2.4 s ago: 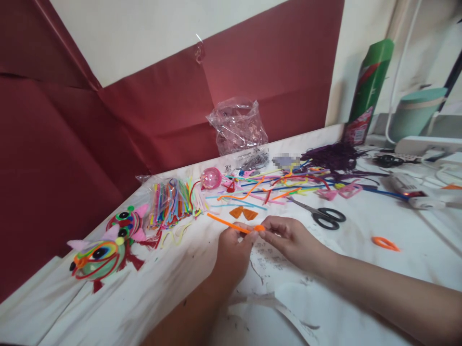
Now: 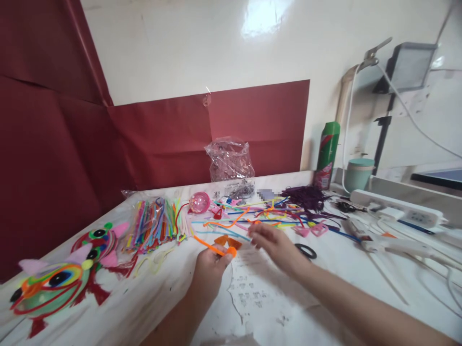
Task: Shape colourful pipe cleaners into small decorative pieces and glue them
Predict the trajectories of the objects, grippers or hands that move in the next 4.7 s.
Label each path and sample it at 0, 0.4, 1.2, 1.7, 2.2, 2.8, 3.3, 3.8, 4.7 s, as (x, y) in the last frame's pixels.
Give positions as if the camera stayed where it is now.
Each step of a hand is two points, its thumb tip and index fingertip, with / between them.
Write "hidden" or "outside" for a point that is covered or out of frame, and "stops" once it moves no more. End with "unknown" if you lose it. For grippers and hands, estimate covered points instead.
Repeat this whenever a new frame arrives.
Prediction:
orange pipe cleaner: (217, 250) (227, 259) (228, 258) (232, 261) (231, 259) (233, 260) (234, 259) (234, 260) (237, 256)
left hand: (233, 254)/(230, 260) (245, 265)/(246, 274) (241, 269)/(241, 270) (243, 267)/(243, 269) (241, 265)/(241, 271) (241, 263)/(241, 270) (240, 264)/(242, 269) (243, 265)/(245, 270) (244, 264)/(246, 267)
right hand: (254, 231)/(251, 233) (245, 260)/(248, 272) (245, 267)/(247, 275) (246, 261)/(250, 272) (246, 263)/(251, 274) (247, 259)/(251, 270) (246, 264)/(252, 274) (247, 262)/(249, 273) (247, 260)/(256, 270)

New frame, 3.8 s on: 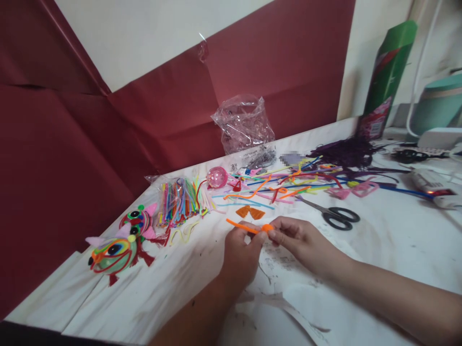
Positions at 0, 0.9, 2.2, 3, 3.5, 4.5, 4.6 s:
orange pipe cleaner: (253, 230) (256, 226) (259, 232) (257, 231) (262, 235) stops
right hand: (267, 231)/(271, 241) (267, 230)/(279, 238) (271, 236)/(279, 245) (266, 233)/(268, 239) (272, 240)/(282, 248) (271, 239)/(276, 247) (274, 241)/(279, 250)

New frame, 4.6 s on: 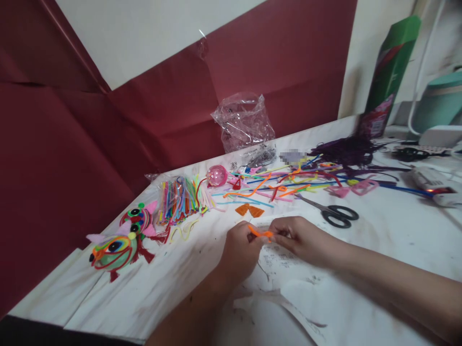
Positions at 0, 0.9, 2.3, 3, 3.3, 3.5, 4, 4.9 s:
orange pipe cleaner: (261, 234) (259, 229) (262, 229) (265, 224) (265, 224) (265, 226) (269, 232) (273, 245)
left hand: (263, 238)/(264, 243) (262, 234)/(261, 237) (261, 234)/(263, 239) (261, 229)/(261, 232) (262, 231)/(263, 239) (263, 231)/(261, 239) (269, 237)/(264, 245) (271, 247)/(262, 253)
right hand: (272, 239)/(277, 247) (267, 231)/(274, 241) (269, 235)/(276, 244) (267, 226)/(276, 241) (267, 228)/(277, 243) (266, 232)/(275, 243) (271, 240)/(286, 249) (272, 234)/(266, 237)

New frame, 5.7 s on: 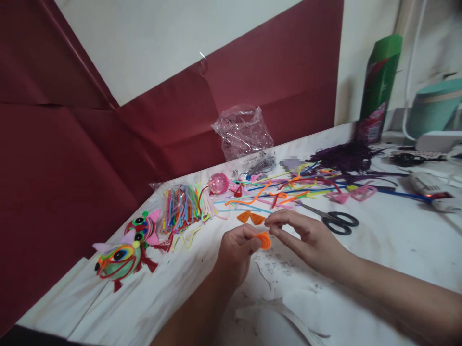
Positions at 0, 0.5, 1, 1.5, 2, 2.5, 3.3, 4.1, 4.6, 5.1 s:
orange pipe cleaner: (264, 240) (264, 246) (260, 240) (266, 236) (267, 243) (259, 244) (251, 227) (252, 226) (241, 225) (243, 228)
white hot glue gun: (436, 193) (436, 193) (436, 193) (436, 193) (436, 193) (436, 193) (436, 193) outside (348, 192) (333, 220)
left hand: (263, 242)/(262, 245) (265, 247)/(261, 250) (258, 238)/(257, 245) (263, 239)/(262, 247) (260, 247)/(270, 252) (262, 249)/(259, 252) (249, 230)/(248, 237) (250, 230)/(247, 227) (243, 225)/(242, 233) (242, 224)/(246, 235)
right hand: (273, 231)/(267, 229) (270, 242)/(269, 252) (272, 238)/(268, 243) (268, 241)/(267, 251) (272, 245)/(269, 252) (273, 241)/(265, 246) (311, 199)/(307, 208) outside (340, 212)/(330, 210) unknown

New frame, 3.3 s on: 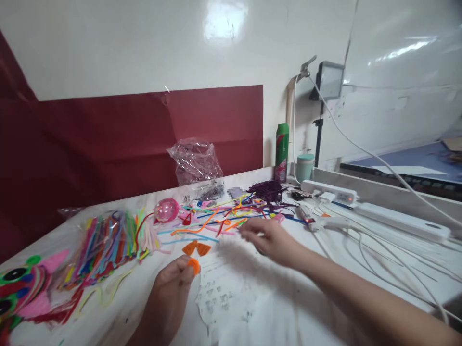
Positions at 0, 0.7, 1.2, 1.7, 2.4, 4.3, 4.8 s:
orange pipe cleaner: (193, 265) (194, 264) (183, 265) (184, 268) (187, 270) (187, 268) (185, 259)
white hot glue gun: (325, 220) (325, 219) (263, 227) (255, 252) (239, 297) hidden (302, 212)
left hand: (191, 270)/(189, 279) (192, 270)/(190, 267) (185, 264)/(183, 274) (184, 264)/(187, 276) (188, 269)/(191, 279) (187, 267)/(186, 278) (186, 261)/(182, 260)
right hand: (243, 233)/(241, 240) (330, 224)/(323, 215) (262, 242)/(257, 241) unknown

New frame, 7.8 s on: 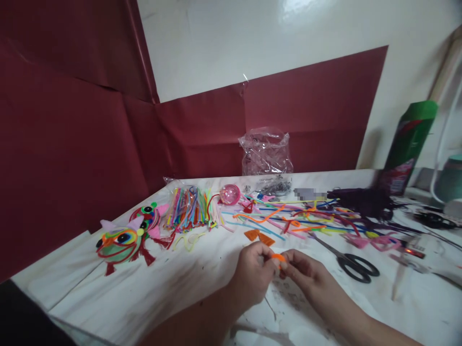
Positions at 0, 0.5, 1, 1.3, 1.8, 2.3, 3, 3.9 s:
orange pipe cleaner: (278, 259) (268, 246) (276, 254) (276, 253) (278, 259) (276, 256) (274, 253) (277, 256)
left hand: (275, 263)/(275, 265) (267, 249)/(263, 253) (278, 258)/(274, 262) (277, 256)/(274, 261) (276, 261)/(275, 266) (279, 258)/(273, 263) (275, 255)/(270, 259) (280, 256)/(276, 260)
right hand: (279, 260)/(283, 272) (287, 248)/(291, 267) (278, 257)/(283, 268) (277, 255)/(283, 268) (279, 253)/(284, 268) (279, 256)/(283, 267) (280, 254)/(283, 265) (282, 252)/(285, 269)

